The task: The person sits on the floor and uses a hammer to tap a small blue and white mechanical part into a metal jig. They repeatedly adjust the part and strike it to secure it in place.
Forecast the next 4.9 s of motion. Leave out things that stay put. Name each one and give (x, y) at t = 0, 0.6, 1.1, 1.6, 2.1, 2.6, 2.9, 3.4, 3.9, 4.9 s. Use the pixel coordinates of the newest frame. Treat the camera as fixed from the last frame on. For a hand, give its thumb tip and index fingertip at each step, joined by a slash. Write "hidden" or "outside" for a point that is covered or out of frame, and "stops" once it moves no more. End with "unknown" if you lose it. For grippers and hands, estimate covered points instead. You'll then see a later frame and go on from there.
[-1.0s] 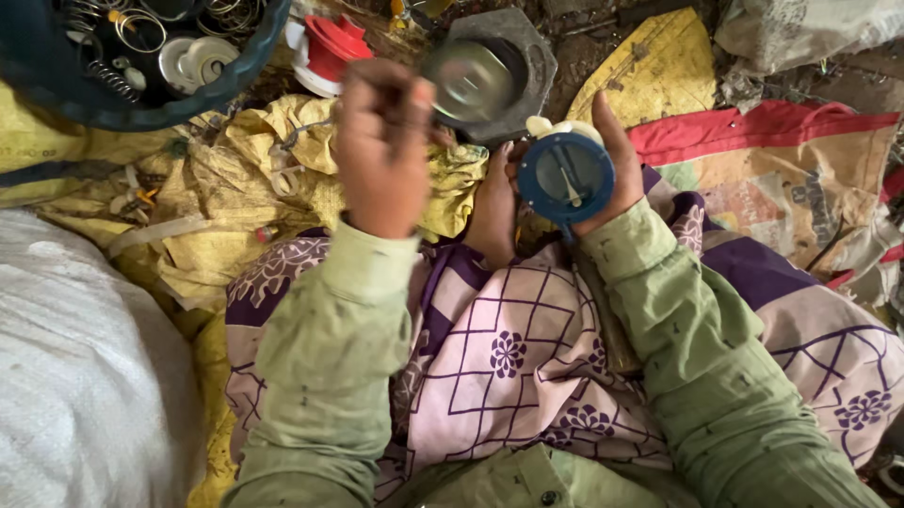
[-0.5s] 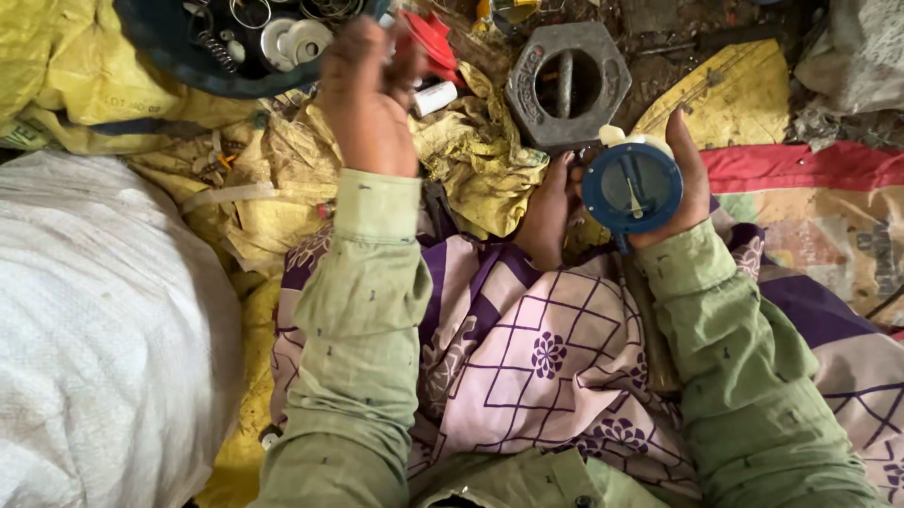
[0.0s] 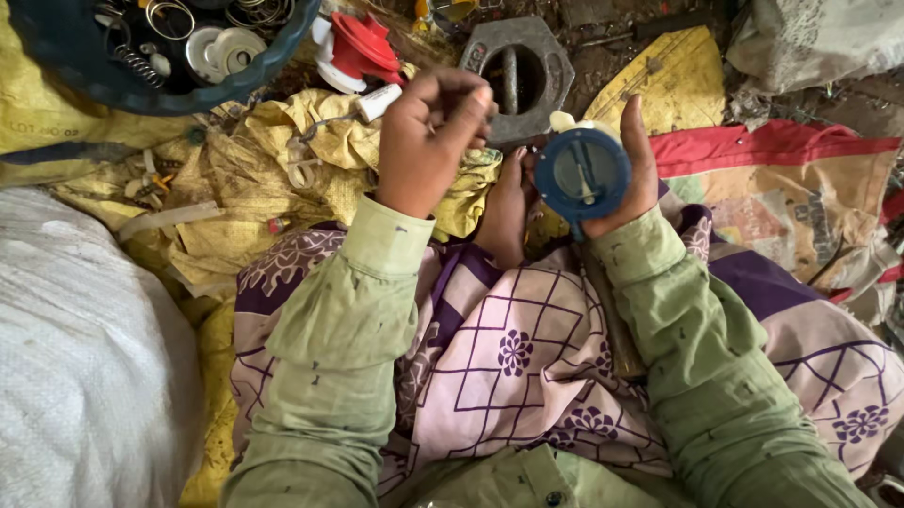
blue and white plastic mechanical part: (581, 171) (523, 137) (519, 136) (485, 67) (522, 65) (525, 67) (519, 58) (514, 60) (513, 70) (523, 57)
hammer with wooden handle: (603, 296) (603, 296) (603, 296) (603, 296) (603, 296) (603, 296) (575, 247) (478, 321) (401, 265) (516, 300)
left hand: (491, 100)/(489, 88) (505, 174)/(503, 97) (528, 181)/(520, 86) (533, 92)/(451, 33) (517, 107)/(499, 10) (540, 99)/(505, 23) (532, 93)/(497, 18) (522, 104)/(487, 6) (526, 102)/outside (533, 102)/outside
right hand: (644, 101)/(561, 126) (626, 114)/(575, 91) (615, 115)/(583, 82) (679, 86)/(666, 64) (610, 173)/(628, 191) (573, 192)/(587, 199) (588, 188)/(582, 194) (608, 199)/(611, 158) (570, 147)/(611, 66) (615, 138)/(643, 69)

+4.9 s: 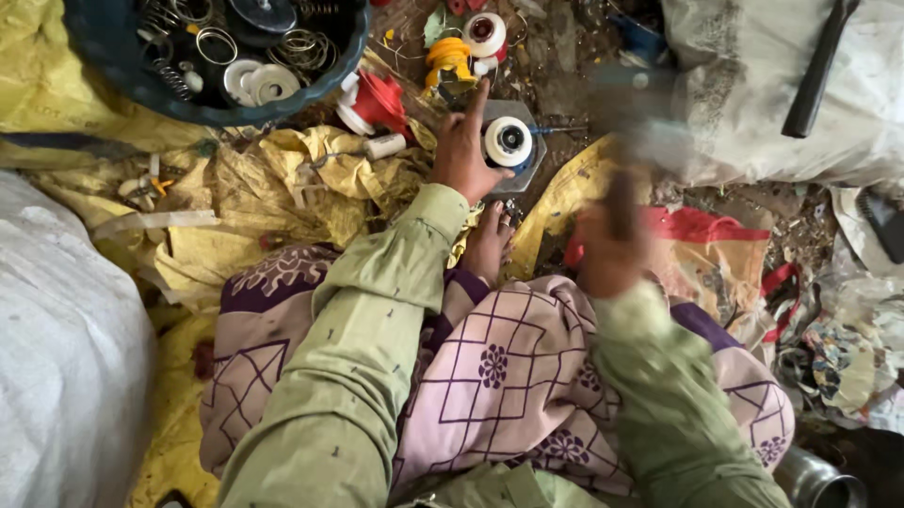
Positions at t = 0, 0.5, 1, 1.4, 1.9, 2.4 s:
blue and white plastic mechanical part: (507, 144) (508, 141) (506, 141) (506, 135) stops
hammer with wooden handle: (623, 183) (624, 183) (525, 204) (826, 233) (702, 193) (546, 229)
left hand: (511, 180)/(479, 83) (492, 153)/(483, 124) (479, 143)/(468, 136) (474, 135)/(462, 130) stops
right hand: (580, 208)/(602, 159) (607, 201)/(665, 152) (536, 203)/(565, 155) (618, 210)/(659, 160) (666, 193)/(695, 163) (566, 204)/(585, 162)

